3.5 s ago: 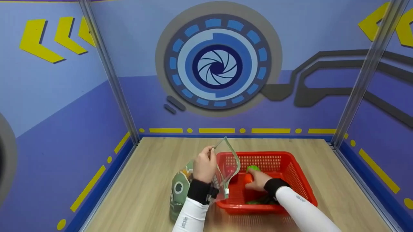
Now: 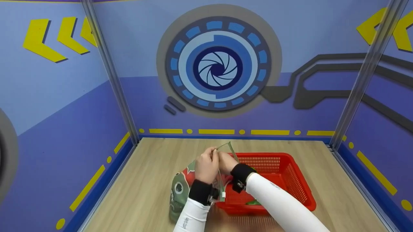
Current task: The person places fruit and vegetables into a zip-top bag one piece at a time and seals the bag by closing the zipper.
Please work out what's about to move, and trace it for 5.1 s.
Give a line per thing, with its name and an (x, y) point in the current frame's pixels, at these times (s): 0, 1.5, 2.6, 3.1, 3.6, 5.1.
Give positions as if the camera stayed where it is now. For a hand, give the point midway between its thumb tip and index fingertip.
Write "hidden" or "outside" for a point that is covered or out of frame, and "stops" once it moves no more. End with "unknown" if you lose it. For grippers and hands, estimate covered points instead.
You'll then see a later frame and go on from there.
bumpy light green fruit: (251, 173) (251, 173) (249, 179) (251, 165) (244, 147) hidden
right hand: (214, 166) (250, 167) (248, 183) (248, 169) (240, 148) unknown

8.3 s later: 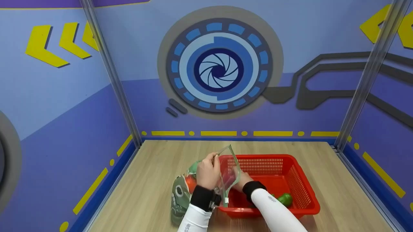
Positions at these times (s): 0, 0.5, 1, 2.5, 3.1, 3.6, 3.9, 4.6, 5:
dark red round fruit: (231, 176) (231, 180) (246, 167) hidden hidden hidden hidden hidden hidden
slender green pepper: (256, 206) (256, 206) (256, 206) (256, 206) (256, 206) (256, 206) (256, 206) (255, 204) (257, 189)
right hand: (232, 181) (235, 187) (245, 169) unknown

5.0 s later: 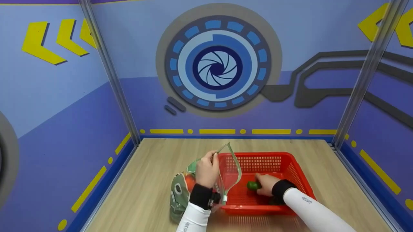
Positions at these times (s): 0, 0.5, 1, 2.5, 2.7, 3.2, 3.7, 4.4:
slender green pepper: (256, 186) (263, 152) (240, 164) hidden hidden (217, 182) stops
plump green pepper: (276, 200) (276, 200) (276, 200) (276, 200) (276, 200) (276, 200) (276, 200) (265, 198)
right hand: (259, 189) (261, 154) (238, 170) (218, 175) (217, 173) (232, 161) (264, 178) (271, 197)

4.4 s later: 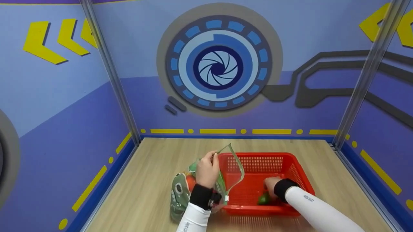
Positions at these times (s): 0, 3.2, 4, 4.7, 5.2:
clear zip-top bag with green cartoon print: (194, 184) (196, 183) (201, 177) stops
slender green pepper: (221, 180) hidden (201, 169) stops
plump green pepper: (266, 197) (215, 180) (204, 172) (202, 172) (202, 180)
left hand: (219, 155) (215, 151) (185, 150) (194, 181) (192, 182)

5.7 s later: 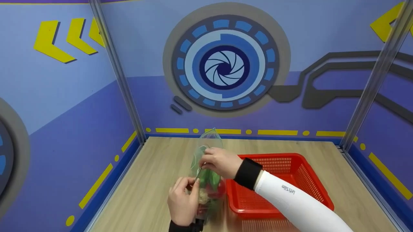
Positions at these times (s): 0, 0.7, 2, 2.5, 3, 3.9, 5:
clear zip-top bag with green cartoon print: (208, 179) (208, 180) (210, 179) (210, 179) (194, 187) (201, 184) (205, 182)
dark red round fruit: (218, 189) (218, 191) (220, 192) (217, 192) (215, 182) (212, 169) (213, 168)
plump green pepper: (214, 179) (215, 174) (217, 177) (217, 172) (187, 173) (202, 161) (206, 160)
left hand: (200, 182) (201, 188) (203, 189) (209, 184) (212, 168) (186, 168) (201, 170)
right hand: (204, 170) (211, 156) (224, 144) (216, 188) unknown

